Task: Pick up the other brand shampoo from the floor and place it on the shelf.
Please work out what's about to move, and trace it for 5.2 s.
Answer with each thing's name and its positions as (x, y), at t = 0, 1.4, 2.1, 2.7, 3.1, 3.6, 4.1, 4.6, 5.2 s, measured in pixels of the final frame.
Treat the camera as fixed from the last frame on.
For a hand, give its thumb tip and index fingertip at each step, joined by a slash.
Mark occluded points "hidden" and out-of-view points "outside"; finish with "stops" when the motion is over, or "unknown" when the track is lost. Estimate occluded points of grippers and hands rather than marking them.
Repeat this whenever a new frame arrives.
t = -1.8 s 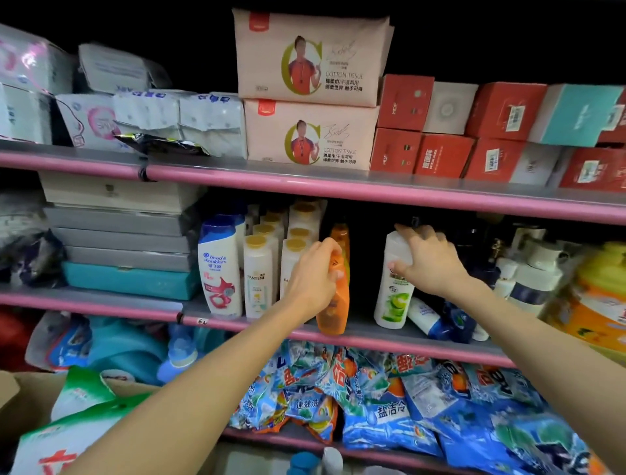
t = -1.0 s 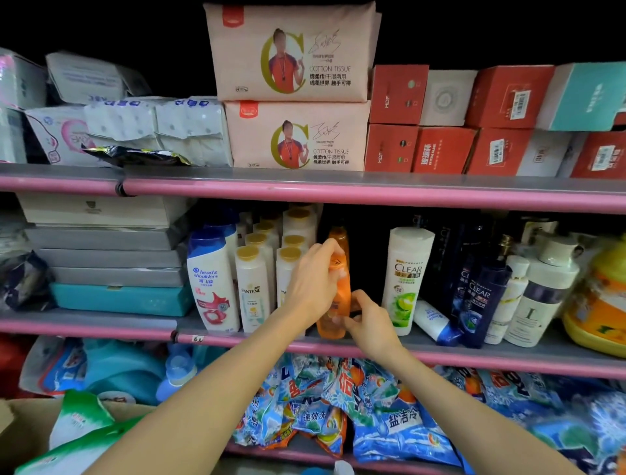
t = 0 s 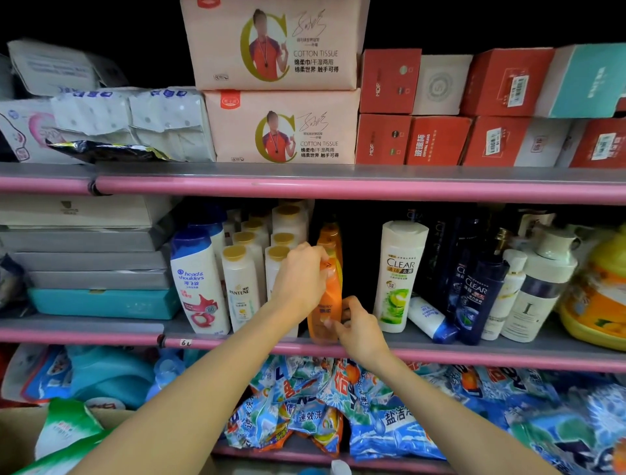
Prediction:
white and green Clear bottle: (398, 277) (378, 275) (372, 268) (374, 268) (390, 257) stops
small Head & Shoulders bottle with lemon label: (430, 319) (430, 319) (430, 319) (404, 301) (414, 309) (417, 315) (409, 301) stops
left hand: (330, 264)/(327, 251) (369, 238)/(379, 217) (363, 232)/(371, 213) (357, 233)/(375, 208) (404, 282)/(440, 243) (418, 328)/(420, 291) (419, 271)/(422, 250) (423, 272)/(424, 257) (420, 279)/(418, 254)
right hand: (325, 316)/(338, 308) (360, 295)/(369, 279) (355, 287)/(365, 272) (407, 327)/(409, 293) (416, 328)/(415, 285) (413, 301)/(398, 299) (432, 253)/(404, 291) (404, 326)/(403, 305) (412, 323)/(413, 310)

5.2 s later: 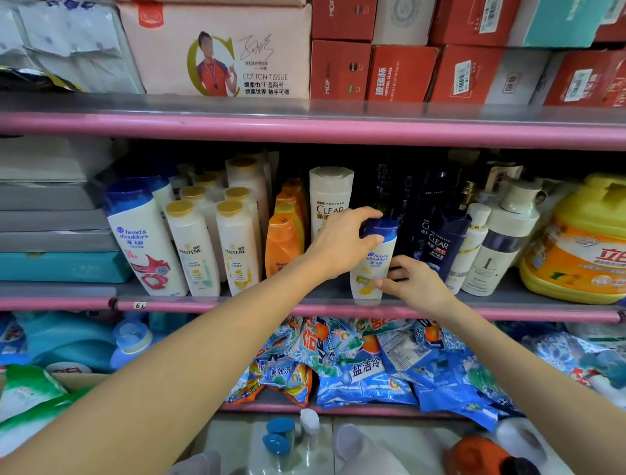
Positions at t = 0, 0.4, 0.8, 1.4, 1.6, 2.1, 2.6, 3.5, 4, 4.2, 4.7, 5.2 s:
small Head & Shoulders bottle with lemon label: (373, 261) (366, 261) (364, 270) stops
white and pink Clear bottle: (309, 436) (309, 436) (309, 436) (309, 436) (309, 436) (304, 428) (309, 435) (315, 387) (331, 277) (328, 253) (321, 258) (320, 259)
teal L'Oreal shampoo bottle: (277, 451) (277, 451) (277, 451) (277, 451) (277, 451) (274, 448) (272, 445) (290, 426) (302, 360) (310, 356) (301, 347) (305, 345)
left hand: (380, 234)/(380, 209) (366, 230)/(372, 208) (354, 241)/(357, 221) (275, 412)/(279, 404) (281, 434)/(282, 412) (283, 459)/(280, 462) (287, 460)/(292, 447) (290, 416)/(285, 402) (310, 319)/(312, 298) (325, 314)/(327, 288) (317, 310)/(320, 283) (320, 307)/(319, 278)
right hand: (373, 279)/(376, 267) (367, 275)/(370, 265) (358, 298)/(373, 298) (300, 408)/(306, 395) (305, 423)/(300, 401) (312, 428)/(301, 404) (313, 437)/(312, 417) (320, 382)/(329, 371) (341, 254)/(337, 219) (338, 228)/(332, 194) (325, 228)/(317, 203) (324, 229)/(314, 206)

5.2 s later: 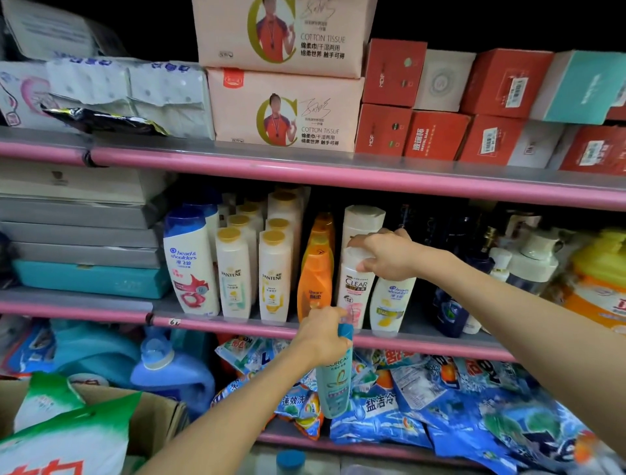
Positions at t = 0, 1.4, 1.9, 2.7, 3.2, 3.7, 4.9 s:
teal L'Oreal shampoo bottle: (335, 372) (331, 365) (434, 339) (446, 293) (445, 296) (433, 281) (438, 289)
left hand: (349, 336)/(347, 308) (348, 333)/(351, 315) (451, 291)/(452, 273) (424, 255)/(416, 251) (404, 261)/(414, 252) (397, 267)/(412, 263) (412, 272)/(423, 268)
right hand: (357, 262)/(346, 240) (357, 211)/(360, 194) (441, 332)/(421, 305) (430, 284)/(438, 264) (434, 279)/(437, 249) (427, 260)/(420, 232) (423, 256)/(414, 247)

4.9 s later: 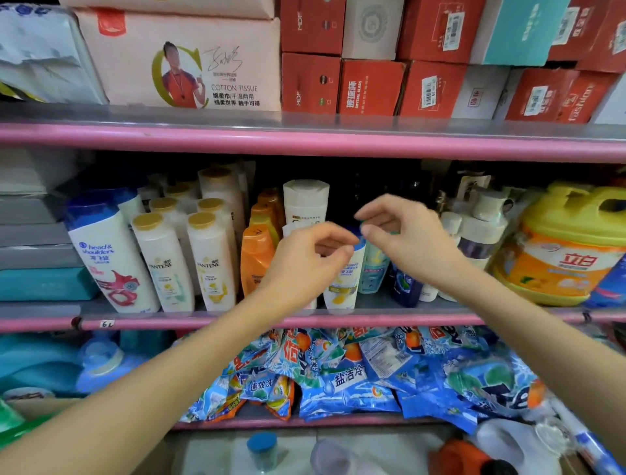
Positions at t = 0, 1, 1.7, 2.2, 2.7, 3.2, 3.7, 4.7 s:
teal L'Oreal shampoo bottle: (374, 268) (374, 268) (374, 268) (374, 268) (374, 268) (374, 268) (374, 268) (380, 213)
teal L'Oreal shampoo bottle: (263, 453) (269, 441) (263, 429) (306, 371) (384, 272) stops
left hand: (352, 246)/(363, 241) (260, 447)/(263, 429) (263, 424)/(260, 414) (310, 315)/(307, 314) (400, 235)/(399, 204) (391, 236)/(381, 218) (356, 242)/(358, 219) (358, 244)/(361, 220)
right hand: (365, 227)/(354, 219) (273, 448)/(273, 430) (265, 415)/(262, 397) (302, 354)/(312, 308) (378, 263)/(387, 215) (382, 251)/(381, 217) (387, 241)/(385, 214) (376, 213)/(374, 197)

